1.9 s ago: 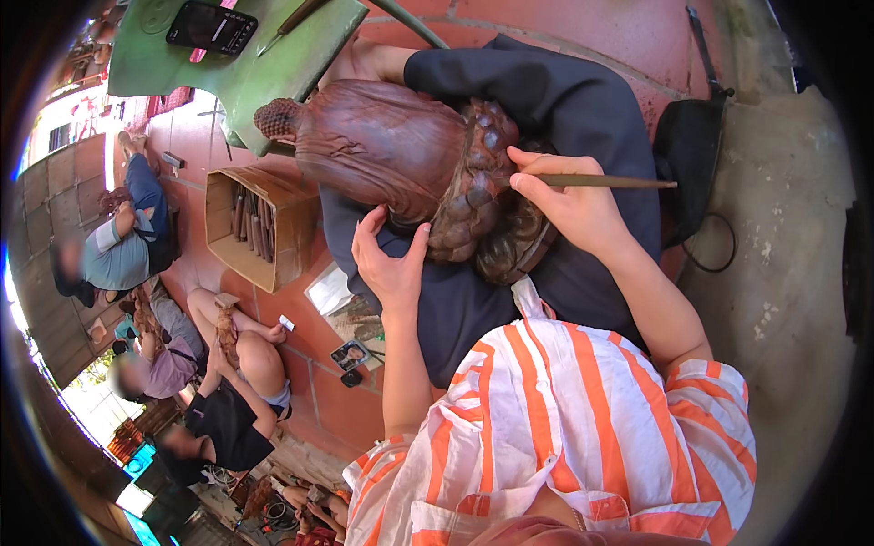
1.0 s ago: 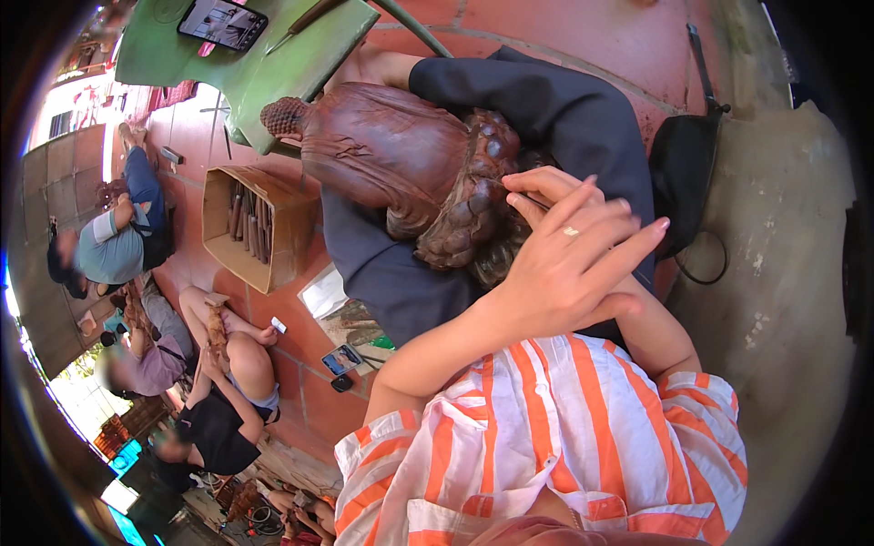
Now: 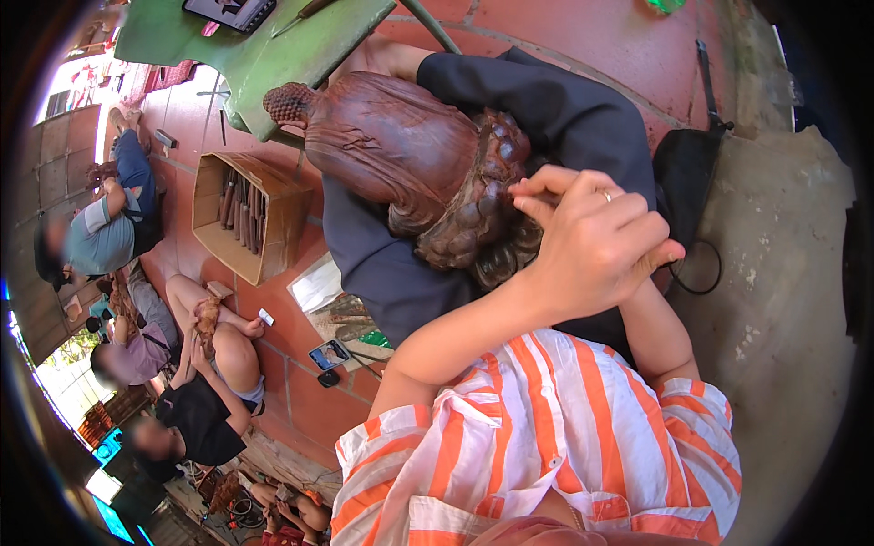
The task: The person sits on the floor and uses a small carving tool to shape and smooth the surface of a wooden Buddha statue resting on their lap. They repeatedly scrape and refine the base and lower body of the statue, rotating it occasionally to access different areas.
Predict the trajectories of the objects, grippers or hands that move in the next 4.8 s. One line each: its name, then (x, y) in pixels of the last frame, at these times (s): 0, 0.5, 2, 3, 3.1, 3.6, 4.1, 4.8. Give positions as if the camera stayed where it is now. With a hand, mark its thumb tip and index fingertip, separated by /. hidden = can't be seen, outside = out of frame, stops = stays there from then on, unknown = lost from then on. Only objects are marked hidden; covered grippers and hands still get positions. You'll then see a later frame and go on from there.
left hand: (675, 262)/(648, 238) (680, 241)/(648, 215) (657, 298)/(617, 267) (665, 279)/(624, 257) (677, 277)/(631, 255) (667, 292)/(625, 266) (648, 331)/(603, 298) (653, 316)/(616, 291)
right hand: (521, 210)/(523, 190) (515, 205)/(515, 187) (514, 209)/(523, 189) (519, 212)/(521, 187) (520, 218)/(523, 191) (522, 222)/(520, 185) (510, 209)/(521, 184) (521, 236)/(520, 198)

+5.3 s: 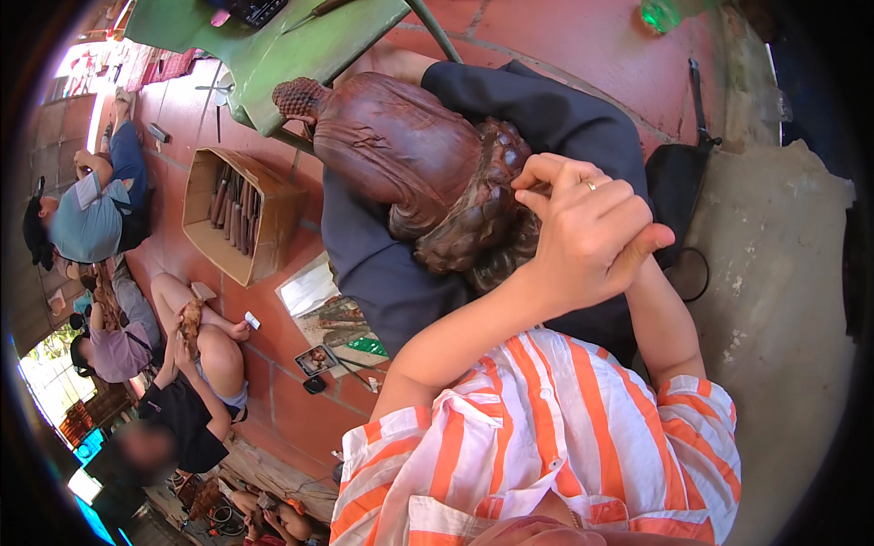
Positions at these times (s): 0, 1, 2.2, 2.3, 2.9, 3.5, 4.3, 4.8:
left hand: (670, 240)/(631, 222) (678, 222)/(627, 202) (666, 290)/(624, 264) (664, 292)/(622, 265) (623, 360)/(601, 299) (644, 268)/(598, 235) (652, 264)/(604, 231) (653, 262)/(608, 231)
right hand: (520, 210)/(518, 193) (516, 198)/(520, 185) (512, 228)/(517, 207) (513, 228)/(517, 206) (539, 236)/(536, 202) (525, 202)/(527, 193) (535, 201)/(534, 188) (535, 196)/(537, 185)

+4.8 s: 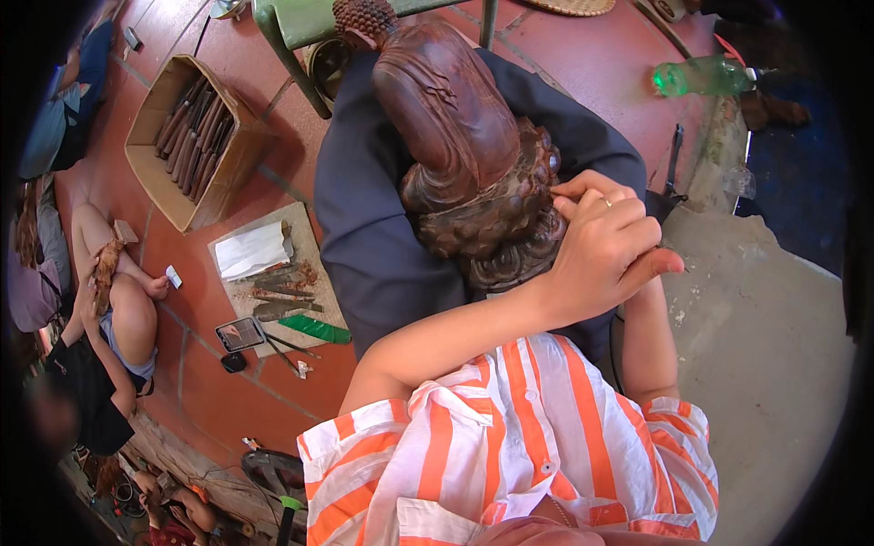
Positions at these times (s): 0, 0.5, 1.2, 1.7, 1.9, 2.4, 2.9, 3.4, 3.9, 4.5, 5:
dark wooden Buddha statue: (462, 146) (462, 146) (462, 146) (462, 146) (455, 158) (449, 156) (446, 146) (447, 143) (442, 142) (443, 133) (443, 133)
slim flat metal carving tool: hidden hidden hidden (635, 188) (590, 145) (553, 131) (570, 159) (587, 190) (614, 179) (470, 172) (403, 176)
left hand: (677, 280)/(636, 248) (672, 288)/(633, 253) (662, 308)/(631, 280) (404, 137)/(352, 103) (415, 110)/(364, 88) (401, 88)/(375, 77) (392, 87)/(393, 82) (395, 69)/(389, 80) (395, 66)/(365, 85) (446, 203)/(437, 166) (424, 187)/(409, 179)
right hand: (555, 201)/(563, 192) (553, 207)/(561, 197) (545, 228)/(557, 219) (598, 159)/(589, 154) (569, 116)/(547, 106) (525, 96)/(501, 98) (525, 140)/(511, 129) (570, 142)/(542, 126) (593, 162)/(566, 145) (460, 212)/(457, 194) (444, 228)/(444, 204)

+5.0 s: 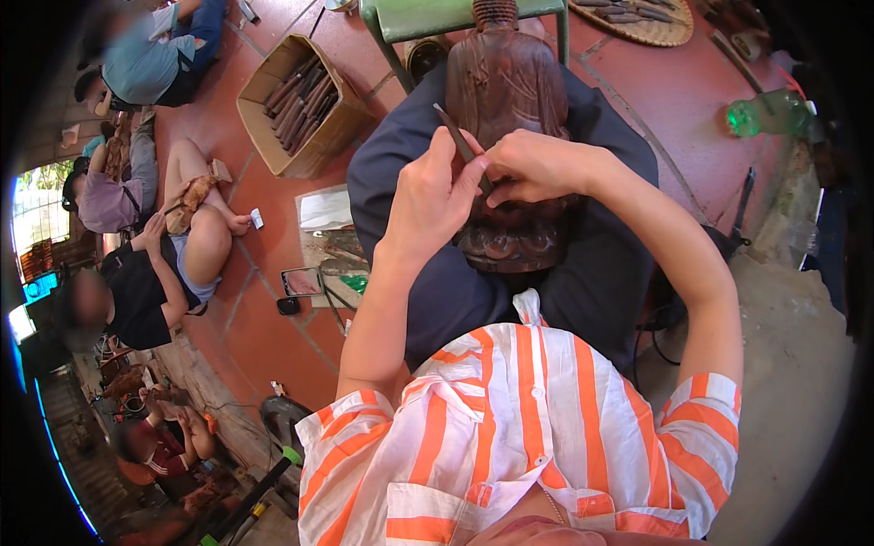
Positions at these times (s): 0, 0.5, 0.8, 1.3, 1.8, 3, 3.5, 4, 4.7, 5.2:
dark wooden Buddha statue: (508, 126) (508, 126) (508, 126) (515, 135) (520, 135) (518, 134) (518, 132) (495, 132) (495, 133) (489, 130)
slim flat metal carving tool: (464, 149) (461, 138) (477, 132) (607, 163) (601, 176) (588, 169) (586, 168) (551, 174) (552, 174) (544, 170)
left hand: (477, 157)/(465, 148) (475, 157)/(465, 149) (486, 153)/(476, 146) (500, 202)/(484, 176) (508, 223)/(482, 162) (508, 221)/(478, 168) (509, 222)/(477, 171) (487, 221)/(459, 173) (483, 222)/(455, 174) (479, 221)/(453, 175)
right hand: (495, 203)/(499, 184) (496, 199)/(492, 182) (502, 195)/(493, 183) (553, 166)/(555, 170) (535, 176)/(535, 176) (527, 185)/(534, 187) (526, 187)/(532, 187) (502, 191)/(502, 184) (501, 191)/(503, 185) (493, 191)/(500, 187)

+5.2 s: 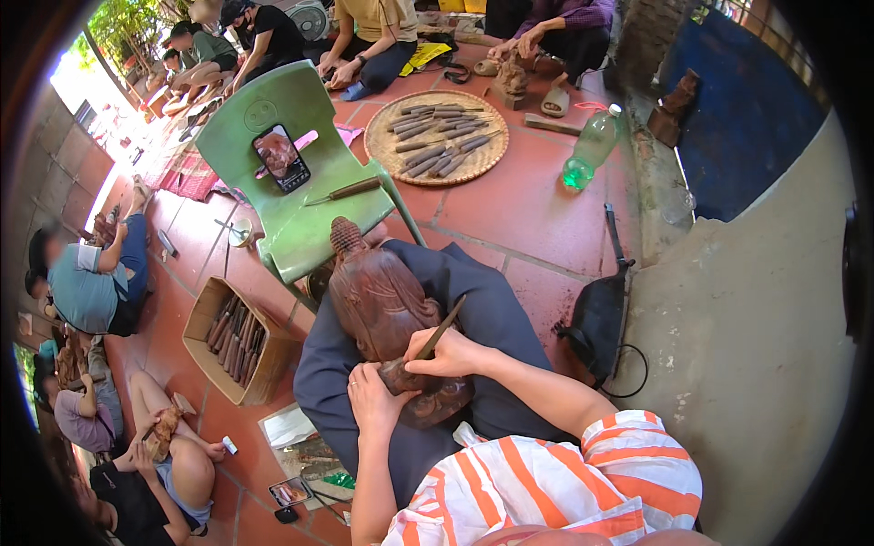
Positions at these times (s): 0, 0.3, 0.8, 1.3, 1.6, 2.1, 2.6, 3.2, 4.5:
slim flat metal carving tool: (437, 334) (440, 330) (461, 321) (458, 317) (459, 319) (461, 319) (463, 321) (452, 335) (456, 317)
left hand: (412, 393)/(377, 367) (414, 385)/(379, 360) (431, 383)/(391, 360) (429, 382)/(389, 358) (428, 380)/(389, 358) (429, 382)/(389, 359) (427, 387)/(390, 361) (418, 393)/(383, 365) (417, 394)/(380, 364)
right hand: (408, 367)/(412, 362) (411, 365)/(413, 357) (435, 353)/(438, 354) (432, 352)/(436, 352) (430, 351)/(436, 351) (433, 350)/(437, 352) (431, 354)/(430, 354) (425, 366)/(428, 362) (421, 359)/(422, 359)

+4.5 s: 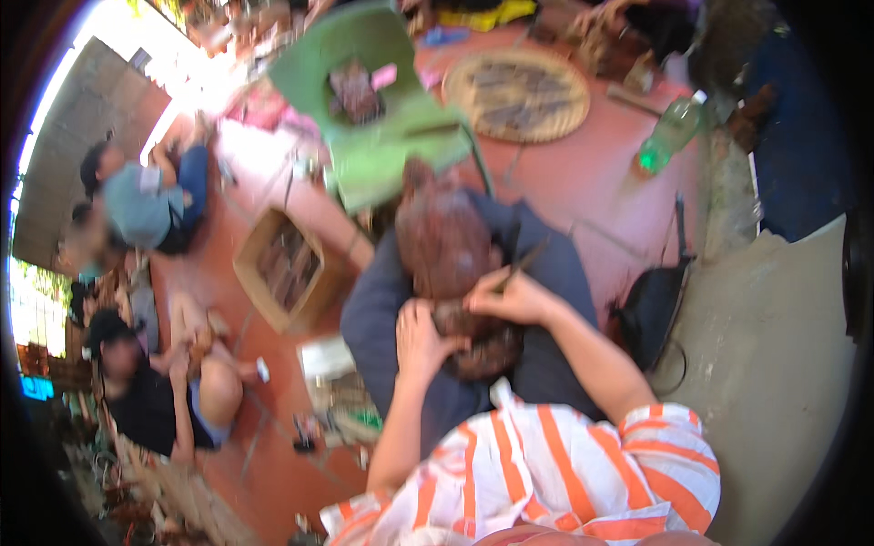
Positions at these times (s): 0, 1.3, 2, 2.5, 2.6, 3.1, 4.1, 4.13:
slim flat metal carving tool: (516, 268) (514, 282) (518, 286) (518, 282) (519, 280) (511, 285) stops

